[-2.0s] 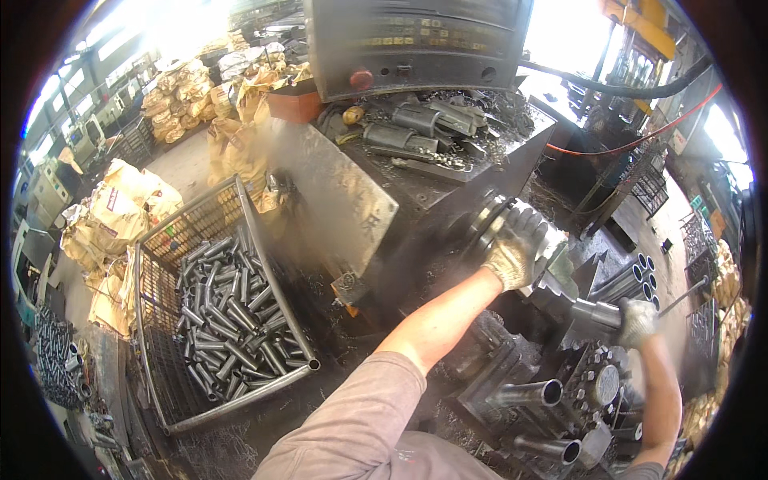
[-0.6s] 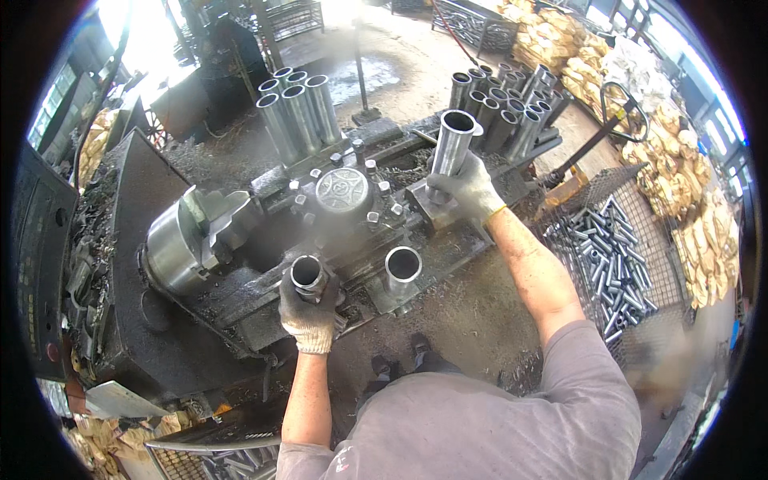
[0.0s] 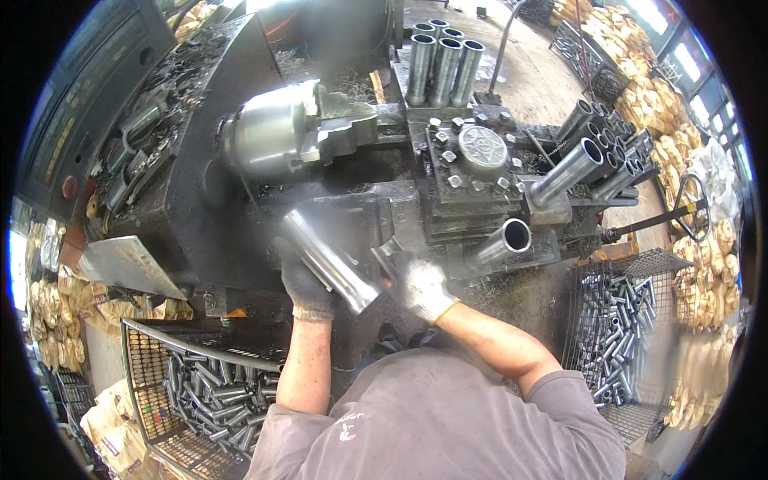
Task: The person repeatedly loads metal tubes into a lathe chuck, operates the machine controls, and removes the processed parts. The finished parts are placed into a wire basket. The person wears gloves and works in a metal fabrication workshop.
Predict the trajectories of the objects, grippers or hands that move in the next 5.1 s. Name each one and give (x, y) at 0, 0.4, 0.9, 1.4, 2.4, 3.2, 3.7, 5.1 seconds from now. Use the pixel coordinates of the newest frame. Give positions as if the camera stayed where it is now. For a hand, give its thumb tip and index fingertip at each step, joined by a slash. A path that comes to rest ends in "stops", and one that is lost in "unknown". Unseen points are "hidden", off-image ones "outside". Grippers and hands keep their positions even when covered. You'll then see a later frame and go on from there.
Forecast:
flared steel tube: (564, 174) (564, 174) (564, 174) (564, 174) (564, 174) (564, 174) (529, 180) outside
flared steel tube: (330, 260) (332, 239) (400, 108) (375, 129) (390, 124) (390, 124) (390, 124) hidden
steel half sleeve: (386, 259) (339, 241) hidden hidden hidden hidden hidden hidden
left hand: (274, 242)/(320, 223) (291, 244)/(323, 221) (369, 199)/(368, 190) (256, 325)/(263, 321) (150, 268)/(131, 261) (359, 350)/(353, 345) (386, 426)/(379, 422) (571, 471)/(570, 464)
right hand: (394, 279)/(401, 265) (355, 275)/(374, 247) (441, 115)/(418, 85) (394, 146)/(384, 129) (582, 176)/(581, 144) (581, 202)/(597, 179) (483, 191)/(495, 144) outside

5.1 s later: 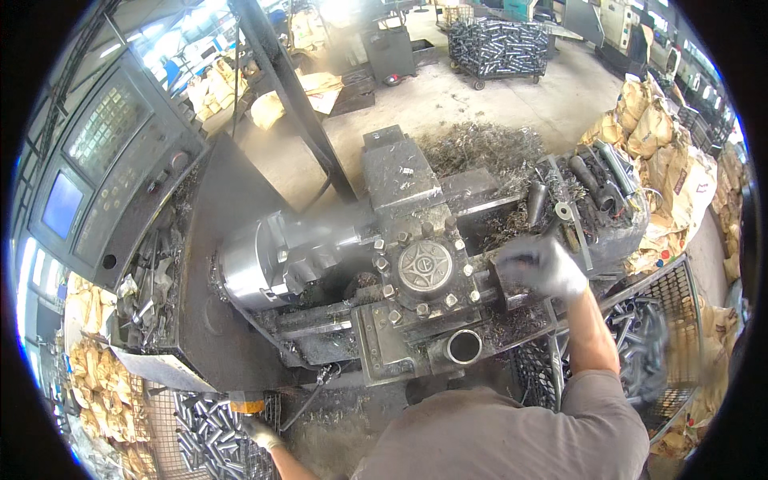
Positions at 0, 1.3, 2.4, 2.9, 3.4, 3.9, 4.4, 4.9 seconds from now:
flared steel tube: (456, 349) (456, 349) (456, 349) (456, 349) (447, 344) (322, 366) (295, 317) (368, 213)
steel half sleeve: hidden hidden (386, 369) (391, 355) (391, 355) (387, 329) (296, 312) (383, 208)
steel half sleeve: hidden hidden hidden (356, 370) (381, 388) hidden hidden hidden
left hand: (246, 414)/(250, 415) (273, 252)/(246, 220) (382, 337)/(389, 331) (341, 347)/(360, 339) (366, 358)/(393, 356) (322, 349)/(321, 340) (280, 343)/(290, 305) (319, 402)/(323, 397)
right hand: (507, 274)/(500, 258) (368, 254)/(372, 242) (387, 385)/(388, 365) (545, 415)/(549, 412) (429, 355)/(446, 322) (382, 346)/(393, 333) (322, 347)/(313, 298) (404, 212)/(401, 200)

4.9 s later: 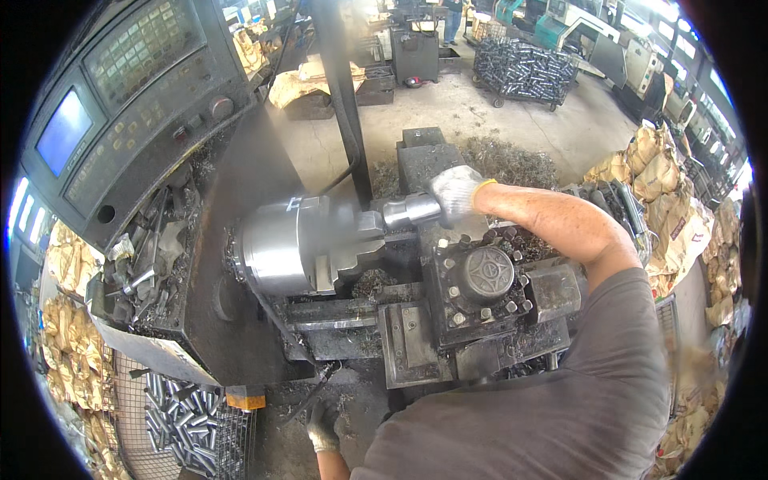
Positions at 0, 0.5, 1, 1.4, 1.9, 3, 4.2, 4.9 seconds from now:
flared steel tube: (412, 211) (386, 232) (366, 238) (380, 239) (380, 239) hidden hidden hidden
left hand: (316, 403)/(320, 398) (262, 414)/(263, 410) (242, 409)/(250, 409) (231, 403)/(211, 401) (208, 165)/(177, 129) outside unknown
right hand: (444, 216)/(441, 204) (404, 254)/(406, 235) (395, 244)/(377, 213) (456, 281)/(453, 250) (461, 384)/(458, 374) outside unknown

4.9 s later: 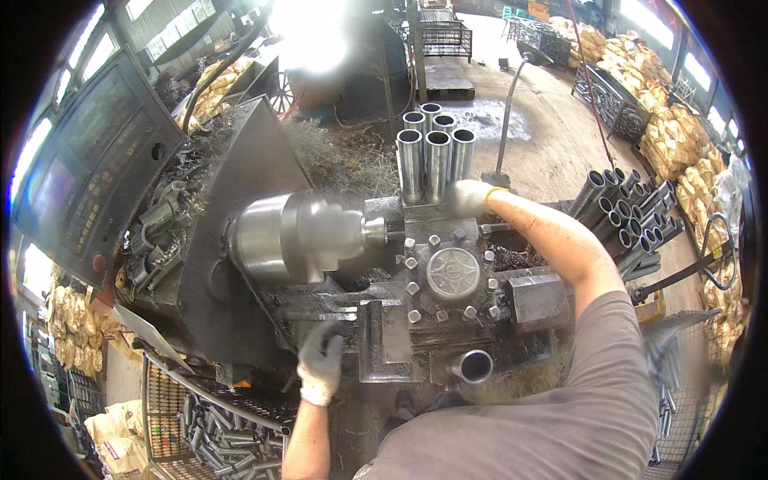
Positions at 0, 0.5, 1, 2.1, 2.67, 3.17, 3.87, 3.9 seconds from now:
flared steel tube: (372, 229) (359, 231) (365, 229) (491, 397) (456, 370) stops
flared steel tube: (468, 367) (468, 367) (468, 367) (468, 367) (344, 385) (326, 366) (397, 216) (396, 222)
steel half sleeve: hidden hidden hidden (372, 370) (372, 370) (329, 367) hidden hidden
steel half sleeve: hidden hidden hidden (402, 366) (324, 391) (315, 371) hidden hidden
left hand: (335, 334)/(331, 317) (288, 216)/(274, 197) (305, 238)/(292, 212) (423, 380)/(410, 342) (298, 356)/(333, 345) (285, 335)/(322, 328) (296, 240)/(286, 197) (297, 237)/(288, 190)
right hand: (443, 215)/(445, 209) (384, 254)/(386, 242) (418, 257)/(428, 227) (472, 414)/(474, 366) (454, 399)/(456, 379) (365, 353)/(378, 340) (415, 223)/(411, 197) (411, 229)/(412, 205)

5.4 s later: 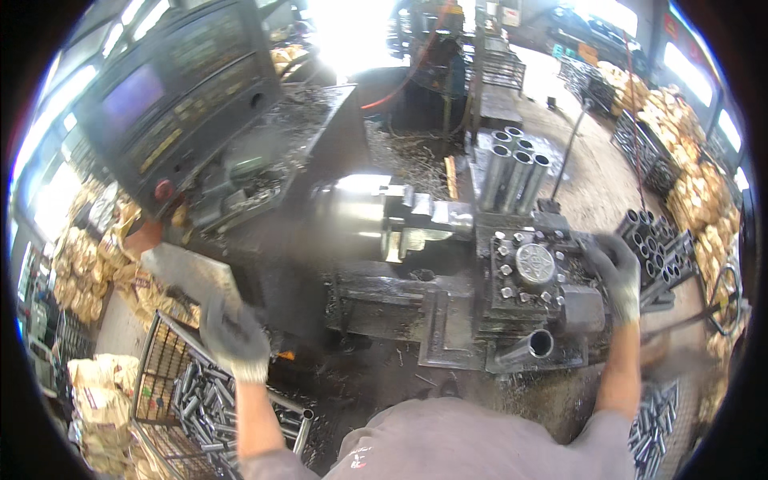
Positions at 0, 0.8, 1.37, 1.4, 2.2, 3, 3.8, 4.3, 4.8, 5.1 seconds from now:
flared steel tube: (524, 349) (524, 349) (486, 389) (472, 402) outside hidden hidden hidden hidden hidden
left hand: (240, 301)/(222, 288) (337, 368)/(324, 346) outside outside outside unknown
right hand: (592, 252)/(594, 238) (536, 366)/(551, 328) (480, 393)/(479, 367) (467, 405)/(464, 379) outside unknown

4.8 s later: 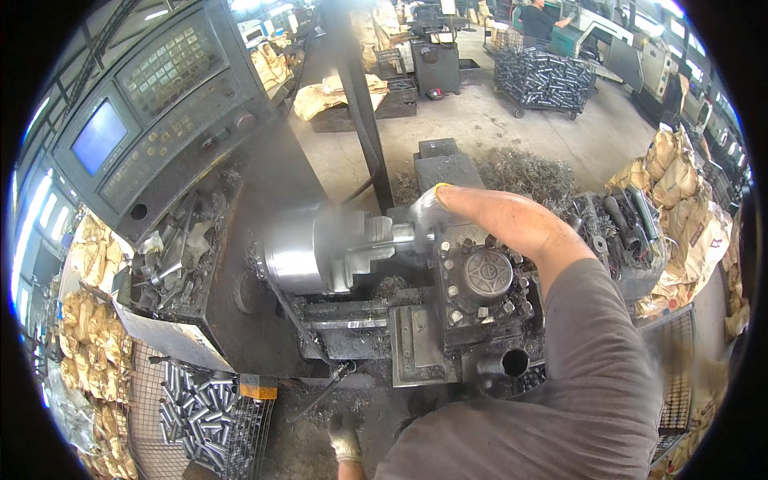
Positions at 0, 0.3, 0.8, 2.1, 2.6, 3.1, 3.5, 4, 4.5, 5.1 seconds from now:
flared steel tube: (402, 233) (426, 229) (515, 206) hidden hidden hidden hidden hidden hidden hidden
flared steel tube: (502, 365) (502, 365) (502, 365) (502, 365) (368, 382) (370, 329) (413, 212) (397, 241) stops
steel half sleeve: hidden hidden hidden (417, 362) (414, 347) (376, 320) (421, 208) hidden hidden hidden
steel half sleeve: hidden hidden hidden (389, 383) (356, 378) (360, 328) hidden hidden hidden hidden
left hand: (347, 406)/(348, 405) (306, 257)/(291, 239) (353, 267)/(334, 227) (395, 358)/(412, 356) (355, 346)/(379, 339) (324, 317)/(350, 291) (336, 350)/(343, 337) (279, 407)/(290, 406) (258, 398)/(265, 395) (239, 236)/(210, 209)
right hand: (423, 254)/(422, 240) (450, 246)/(457, 228) (483, 266)/(502, 203) (510, 377)/(535, 345) (421, 371)/(426, 354) (370, 350)/(387, 319) (449, 218)/(437, 199) (417, 256)/(416, 236) (416, 244)/(409, 210) (480, 363)/(477, 344)

